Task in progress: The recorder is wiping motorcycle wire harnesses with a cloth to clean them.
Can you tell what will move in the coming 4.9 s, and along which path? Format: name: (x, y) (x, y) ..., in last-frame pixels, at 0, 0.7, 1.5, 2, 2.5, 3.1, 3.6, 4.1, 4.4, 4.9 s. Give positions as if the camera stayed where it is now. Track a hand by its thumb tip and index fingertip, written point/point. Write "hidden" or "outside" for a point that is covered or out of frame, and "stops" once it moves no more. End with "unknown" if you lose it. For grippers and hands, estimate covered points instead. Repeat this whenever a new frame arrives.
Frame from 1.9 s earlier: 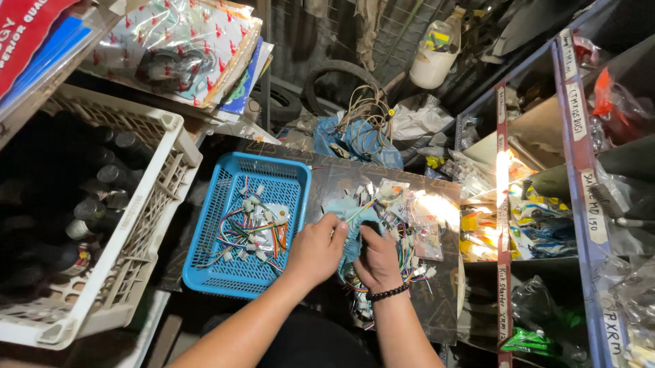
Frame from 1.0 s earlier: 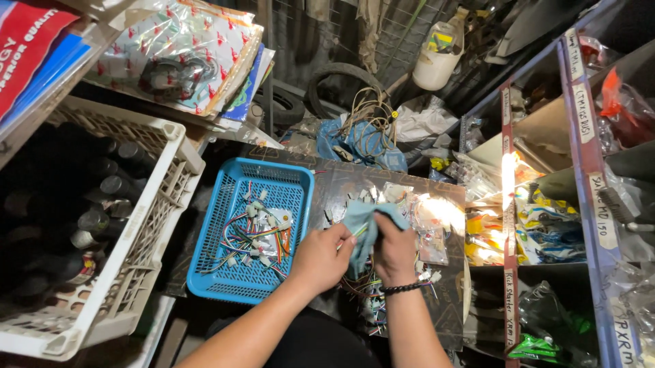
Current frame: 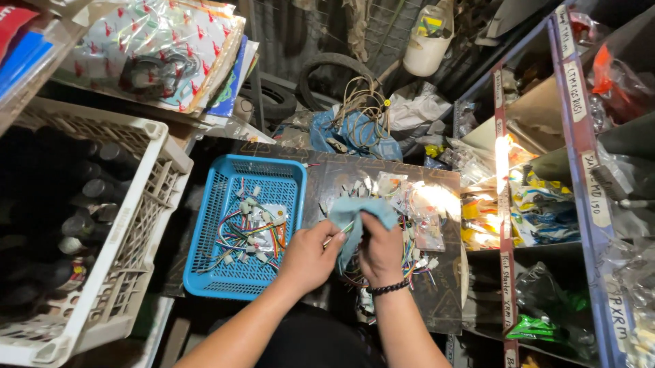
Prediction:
light blue cloth: (357, 218) (359, 209) (356, 211) (359, 206) (289, 189) (250, 210) (278, 248) (288, 247) (310, 247) (381, 270)
green and yellow wire harness with white connectors: (346, 228) (347, 221) (344, 221) (347, 218) (280, 205) (256, 222) (260, 219) (247, 231) (245, 242) (245, 242)
left hand: (342, 239)/(341, 240) (335, 235)/(337, 236) (340, 230)/(342, 232) (339, 228)/(341, 230) (285, 229)/(293, 236) (244, 245)/(254, 246) (251, 241)/(255, 243) (262, 244)/(252, 243) (290, 233)/(284, 228) (381, 248)/(378, 241)
right hand: (363, 215)/(368, 206) (368, 204)/(373, 193) (361, 203)/(367, 196) (366, 195)/(370, 189) (281, 200)/(278, 198) (247, 218)/(248, 222) (273, 220)/(281, 233) (284, 222)/(292, 235) (308, 222)/(314, 236) (391, 245)/(386, 251)

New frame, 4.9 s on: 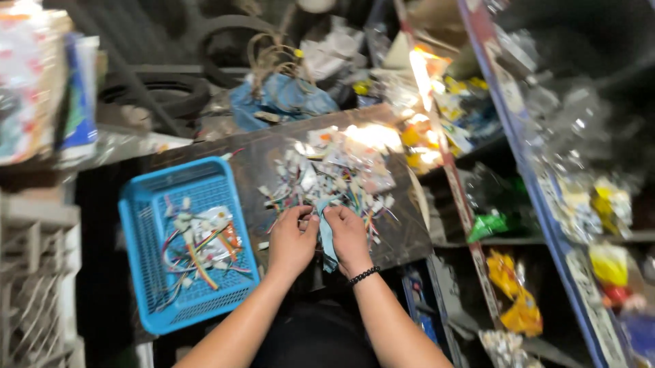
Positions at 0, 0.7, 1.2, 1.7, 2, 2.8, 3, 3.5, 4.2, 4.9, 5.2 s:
light blue cloth: (326, 237) (350, 224) (345, 196) (339, 183) (338, 185) (337, 183) (333, 193) (343, 184) (355, 174) (324, 198) (303, 208)
red, blue and green wire harness with white connectors: hidden hidden hidden hidden hidden (325, 166) (321, 163) (335, 157) (345, 155) (313, 188) (272, 214)
left hand: (316, 219)/(312, 212) (342, 210)/(337, 204) (339, 177)/(331, 168) (333, 168)/(330, 164) (330, 163)/(324, 157) (333, 158)/(327, 156) (322, 154)/(313, 149) (339, 147)/(336, 136) (351, 144)/(350, 125) (315, 181)/(313, 167) (275, 207)/(275, 201)
right hand: (326, 209)/(324, 217) (356, 201)/(353, 204) (349, 168)/(358, 168) (337, 162)/(342, 164) (337, 163)/(340, 165) (340, 163)/(335, 167) (330, 174)/(330, 175) (342, 159)/(338, 159) (366, 158)/(360, 156) (330, 179)/(329, 168) (315, 184)/(317, 175)

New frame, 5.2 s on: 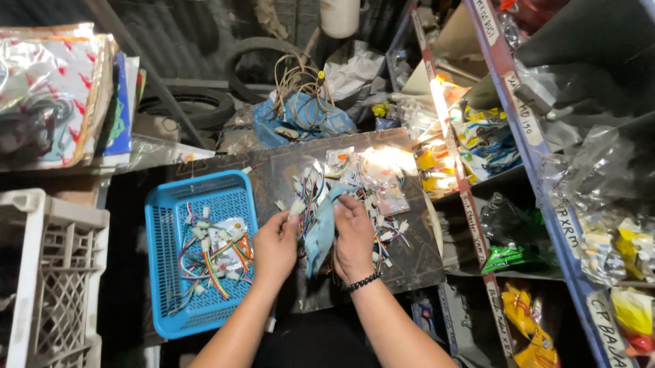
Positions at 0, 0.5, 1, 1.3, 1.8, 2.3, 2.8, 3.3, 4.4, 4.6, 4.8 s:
light blue cloth: (321, 227) (329, 237) (329, 253) (330, 245) (352, 231) (330, 243) (330, 242) (292, 244) (212, 216) (220, 217) (231, 209)
red, blue and green wire harness with white connectors: (290, 229) (304, 258) (311, 267) (313, 267) (332, 244) (322, 239) (320, 243) (280, 246) (202, 224) (214, 226) (220, 225)
left hand: (293, 222)/(295, 217) (313, 228)/(317, 228) (315, 236)/(322, 237) (322, 240)/(329, 238) (327, 253)/(329, 251) (321, 241)/(324, 237) (317, 250)/(320, 252) (278, 254)/(283, 253) (203, 223)/(215, 217) (214, 218)/(225, 216) (216, 219)/(227, 217)
right hand: (336, 205)/(339, 196) (334, 223)/(338, 213) (323, 237)/(325, 232) (330, 232)/(328, 236) (376, 214)/(359, 217) (340, 218)/(328, 232) (345, 215)/(334, 229) (300, 213)/(293, 231) (204, 193)/(213, 201) (220, 175)/(222, 199) (243, 173)/(233, 187)

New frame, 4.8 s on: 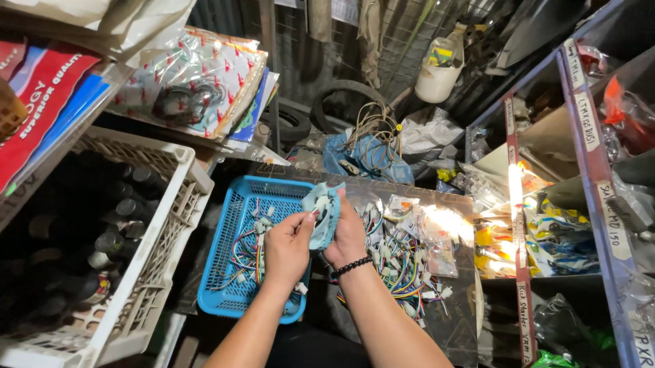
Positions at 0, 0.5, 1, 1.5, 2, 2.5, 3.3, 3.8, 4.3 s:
light blue cloth: (322, 215) (318, 220) (321, 213) (304, 225) (311, 222) (308, 221) (305, 223) (309, 226) (312, 222)
red, blue and green wire harness with white connectors: (310, 225) (302, 226) (301, 230) (293, 243) (280, 242) (297, 236) (297, 226) (299, 223) (302, 219)
left hand: (311, 219)/(318, 220) (297, 217)/(309, 217) (297, 221)/(309, 219) (288, 223)/(305, 238) (284, 221)/(299, 227) (305, 232)/(305, 238) (298, 224)/(307, 242) stops
right hand: (343, 189)/(331, 198) (330, 191)/(320, 197) (349, 191)/(324, 189) (314, 208)/(303, 199) (326, 192)/(312, 200) (303, 208)/(305, 206) (308, 204)/(301, 203) (317, 204)/(312, 213) (328, 203)/(319, 207)

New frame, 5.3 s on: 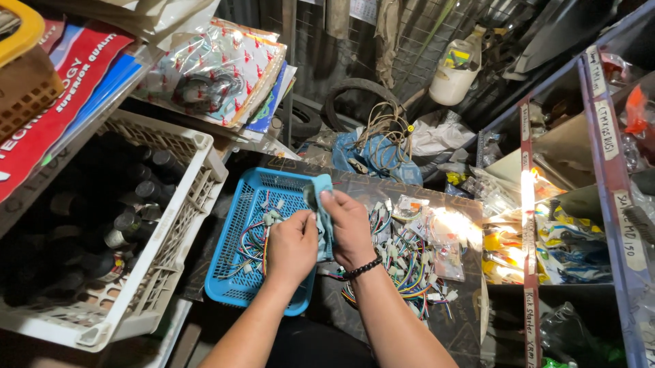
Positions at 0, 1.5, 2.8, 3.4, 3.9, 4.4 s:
light blue cloth: (321, 213) (344, 208) (344, 214) (339, 212) (339, 210) (346, 209)
red, blue and green wire harness with white connectors: (312, 215) (335, 211) (337, 218) (330, 215) (329, 213) (330, 221)
left hand: (310, 220)/(318, 225) (326, 228)/(332, 226) (326, 232)/(334, 230) (322, 231)/(328, 227) (320, 227)/(326, 223) (319, 234)/(322, 234)
right hand: (325, 192)/(319, 195) (351, 189)/(349, 200) (354, 195)/(350, 206) (349, 192)/(344, 201) (350, 191)/(342, 201) (357, 188)/(353, 194)

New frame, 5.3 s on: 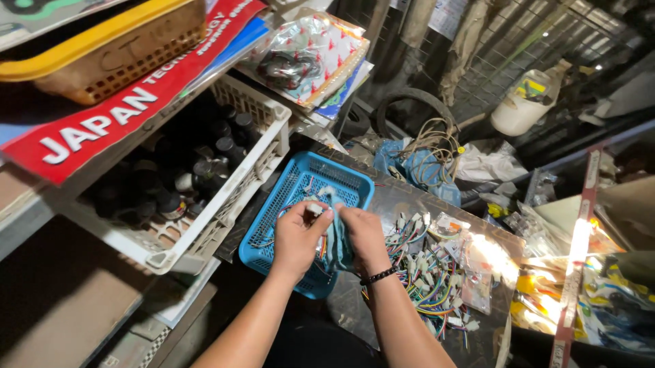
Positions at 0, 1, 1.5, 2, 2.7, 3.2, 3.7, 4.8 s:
light blue cloth: (337, 233) (338, 217) (343, 209) (345, 216) (348, 214) (356, 196) (325, 174) (364, 194)
red, blue and green wire harness with white connectors: (319, 223) (328, 223) (331, 217) (336, 215) (347, 212) (346, 198) (318, 186) (347, 202)
left hand: (332, 215)/(328, 207) (330, 226)/(336, 225) (334, 220)/(337, 217) (342, 225)/(343, 221) (347, 217)/(353, 222) (337, 198)/(346, 200) (313, 188)/(322, 189) (354, 200)/(358, 199)
right hand: (335, 210)/(340, 225) (336, 204)/(333, 209) (342, 197)/(357, 198) (348, 194)/(345, 208) (360, 192)/(357, 199) (367, 177)/(361, 177) (323, 161)/(321, 163) (365, 179)/(362, 183)

